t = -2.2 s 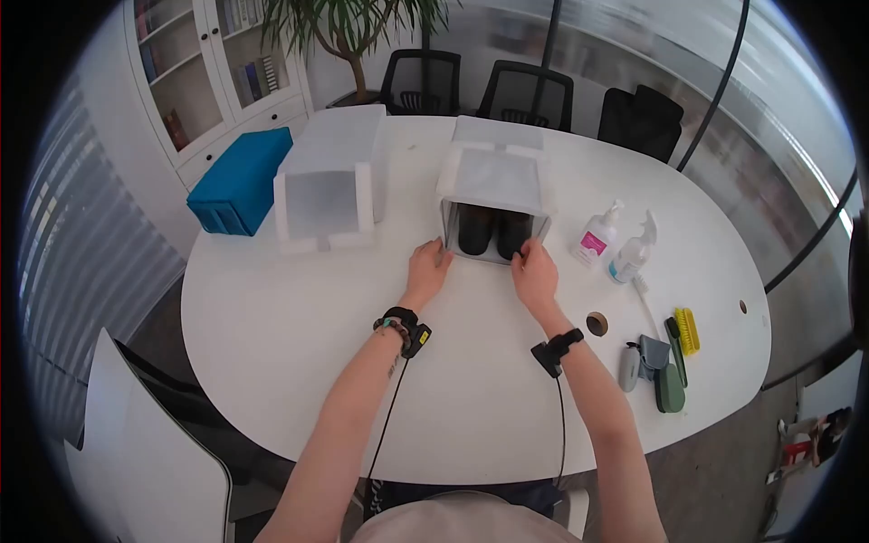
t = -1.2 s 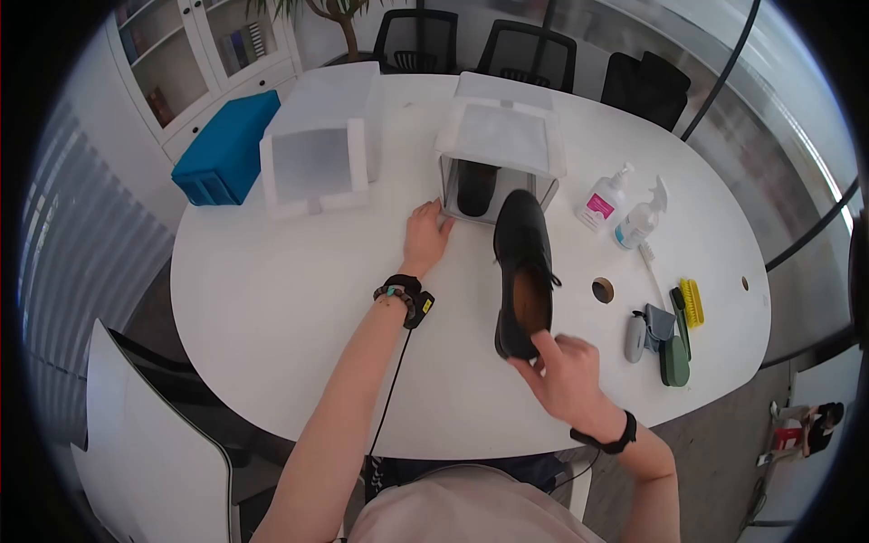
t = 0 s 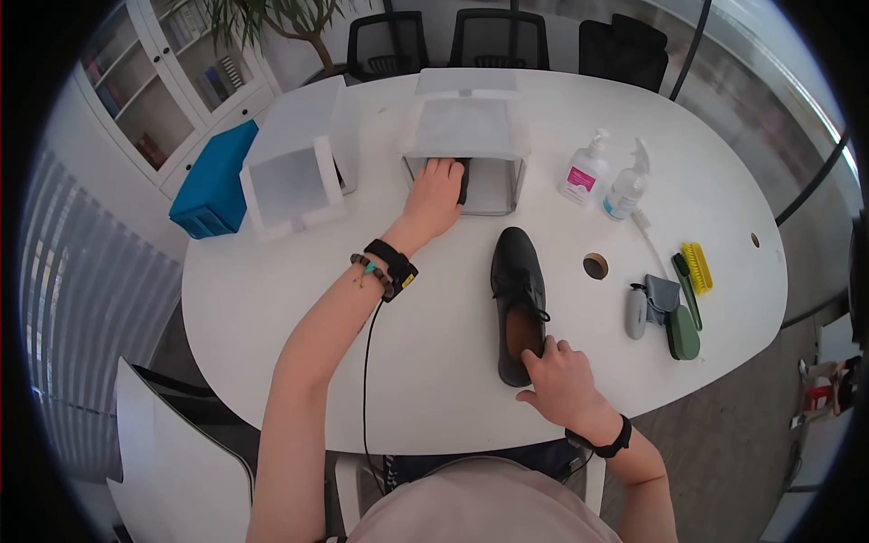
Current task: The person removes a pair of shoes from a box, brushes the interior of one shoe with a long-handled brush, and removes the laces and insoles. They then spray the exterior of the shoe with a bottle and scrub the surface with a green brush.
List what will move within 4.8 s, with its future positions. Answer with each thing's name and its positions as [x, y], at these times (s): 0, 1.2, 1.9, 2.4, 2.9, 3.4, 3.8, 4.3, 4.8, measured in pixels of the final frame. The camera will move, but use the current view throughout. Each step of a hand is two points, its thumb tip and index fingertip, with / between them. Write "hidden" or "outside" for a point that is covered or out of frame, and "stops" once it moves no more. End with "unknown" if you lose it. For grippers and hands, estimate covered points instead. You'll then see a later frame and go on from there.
black leather shoe: [459, 179] [456, 312] [457, 309] [456, 310] [456, 309] [454, 308] [462, 312] stops
left hand: [457, 202]/[459, 171] [445, 389]/[466, 384] [465, 392]/[470, 356] [419, 262]/[429, 254] [461, 335]/[446, 259] [457, 323]/[445, 269] [462, 326]/[464, 316] [463, 328]/[462, 310] [471, 278]/[469, 274]
right hand: [523, 395]/[537, 370] [516, 396]/[516, 345] [515, 407]/[532, 334] [526, 267]/[527, 249] [515, 300]/[524, 247] [506, 326]/[508, 258] [631, 287]/[641, 268] [677, 292]/[677, 285] [672, 302]/[677, 289]

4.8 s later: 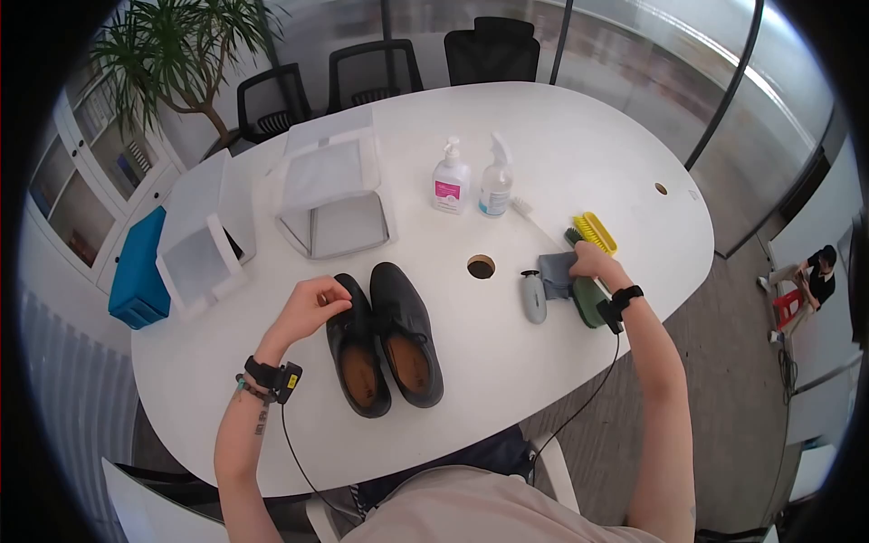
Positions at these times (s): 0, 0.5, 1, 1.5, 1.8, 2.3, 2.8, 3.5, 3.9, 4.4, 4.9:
black leather shoe: [356, 342] [356, 342] [356, 342] [356, 342] [356, 342] [356, 342] [351, 343] [340, 390] [320, 391] [302, 400] [305, 398]
white long-handled brush: [553, 238] [560, 231] [604, 191] [448, 385] [422, 380] [386, 381] [359, 380] [345, 388] [324, 389] [320, 399] [318, 397]
left hand: [348, 309]/[347, 305] [340, 324]/[354, 310] [346, 336]/[355, 338] [355, 343]/[363, 345] [355, 338]/[359, 339] [351, 333]/[353, 327] [340, 294]/[348, 280] [298, 409]/[296, 359] [285, 423]/[265, 373] [266, 430]/[253, 387] [268, 430]/[258, 389]
right hand: [573, 276]/[577, 262] [587, 258]/[584, 252] [616, 240]/[604, 225] [564, 390]/[548, 375] [544, 395]/[518, 381] [540, 418]/[504, 400] [511, 458]/[462, 424] [488, 420]/[446, 397] [395, 392]/[360, 384] [403, 389]/[369, 383] [380, 394]/[345, 385]

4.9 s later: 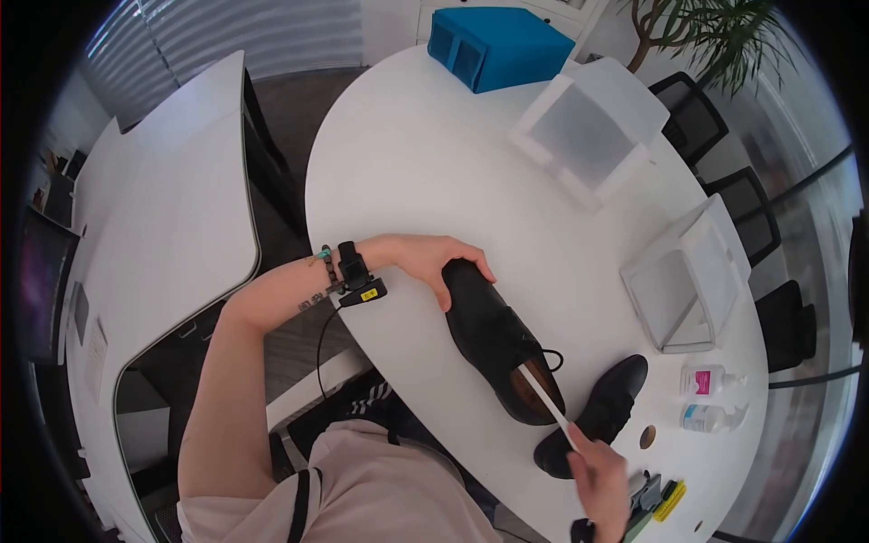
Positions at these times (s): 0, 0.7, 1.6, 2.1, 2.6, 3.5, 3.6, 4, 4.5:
white long-handled brush: [549, 402] [577, 421] [557, 429] [559, 421] [558, 415] [563, 419] [577, 427] [561, 423] [565, 443]
left hand: [443, 311]/[489, 283] [447, 307]/[493, 280] [505, 278]/[497, 286] [502, 291]/[503, 286] stops
right hand: [571, 458]/[572, 427] [627, 503]/[629, 474] [600, 511]/[607, 484] [586, 499]/[593, 468] [574, 497]/[578, 452] [571, 486]/[589, 456] [588, 503]/[609, 475] [570, 485]/[585, 464] [588, 520]/[602, 497]

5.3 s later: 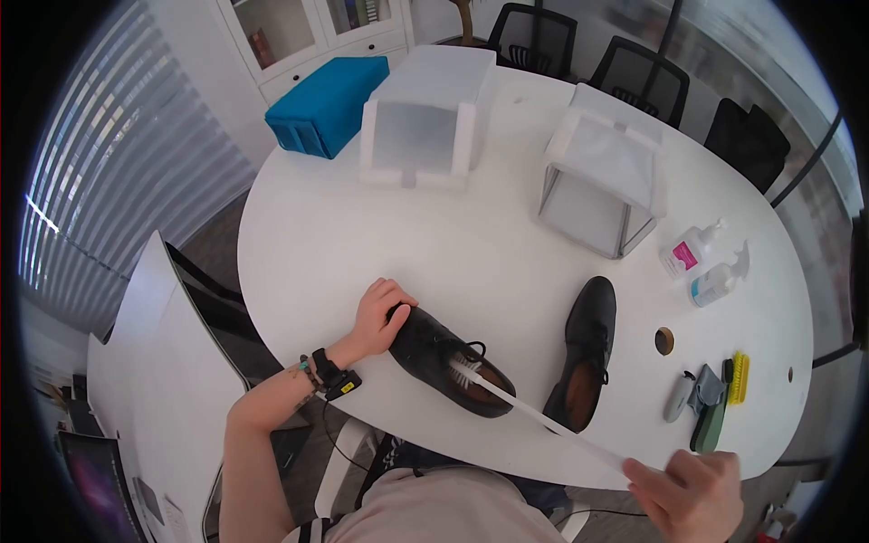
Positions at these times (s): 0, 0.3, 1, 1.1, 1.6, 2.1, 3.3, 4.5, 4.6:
white long-handled brush: [543, 419] [524, 404] [515, 397] [527, 399] [539, 416] [537, 417] [561, 421] [524, 402] [548, 406]
right hand: [638, 489]/[633, 465] [594, 475]/[601, 454] [547, 438]/[547, 417] [569, 445]/[575, 422] [600, 469]/[606, 445] [602, 467]/[601, 459] [742, 459]/[685, 455] [571, 425]/[559, 425] [614, 436]/[601, 438]

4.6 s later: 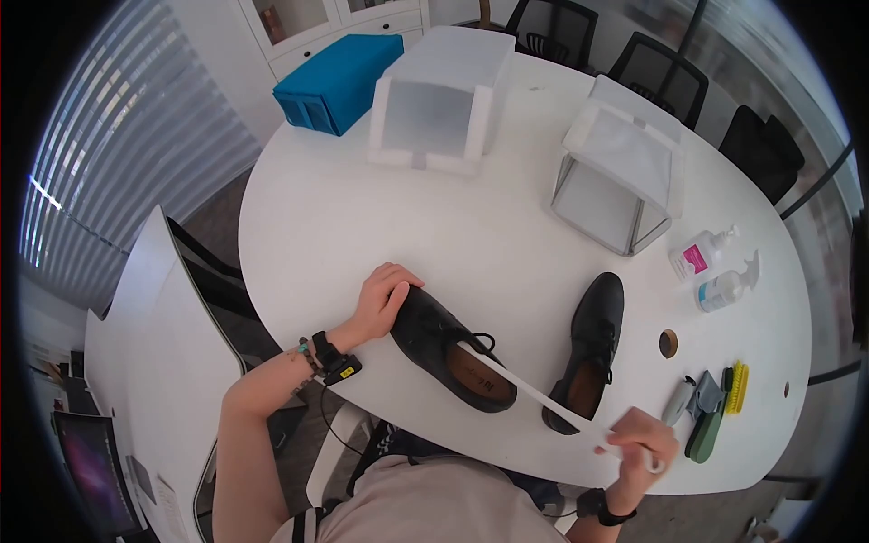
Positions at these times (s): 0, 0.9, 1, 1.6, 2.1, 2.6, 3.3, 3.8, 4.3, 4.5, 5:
white long-handled brush: [553, 405] [569, 430] [554, 431] [574, 417] [543, 413] [519, 408] [546, 397] [526, 405] [531, 404] [560, 409] [553, 404]
right hand: [618, 440]/[604, 440] [662, 507]/[671, 495] [649, 495]/[641, 487] [699, 450]/[669, 443] [575, 470]/[591, 449] [530, 444]/[540, 431] [591, 444]/[601, 437] [548, 446]/[561, 430] [562, 441]/[571, 425] [624, 461]/[633, 441] [606, 446]/[615, 430]

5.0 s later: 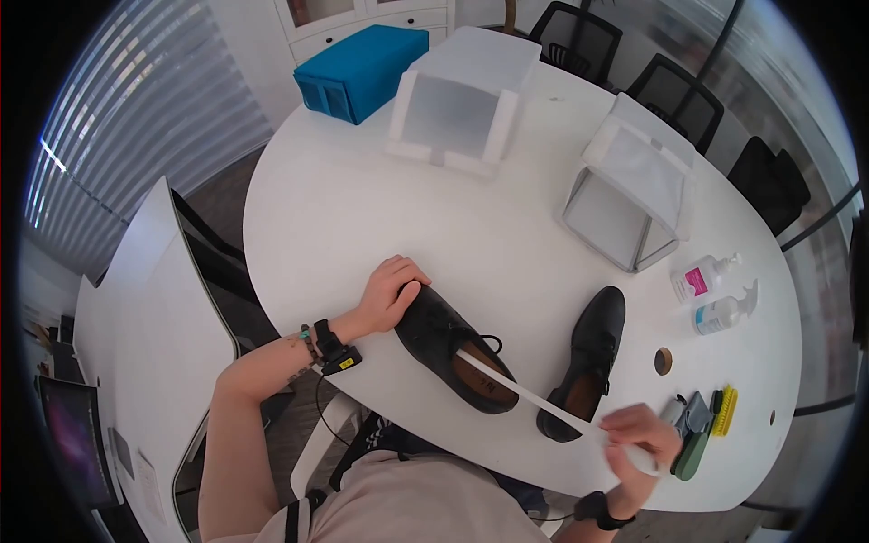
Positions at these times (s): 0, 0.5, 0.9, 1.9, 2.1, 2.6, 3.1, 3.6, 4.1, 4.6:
white long-handled brush: [554, 410] [528, 411] [529, 406] [539, 423] [544, 416] [507, 408] [513, 402] [518, 417] [534, 430] [524, 411]
right hand: [603, 454]/[613, 439] [549, 452]/[559, 438] [547, 453]/[553, 434] [582, 479]/[600, 472] [596, 472]/[609, 458] [527, 451]/[541, 434] [551, 450]/[560, 434] [584, 472]/[587, 459] [675, 521]/[662, 500] [609, 482]/[614, 468]

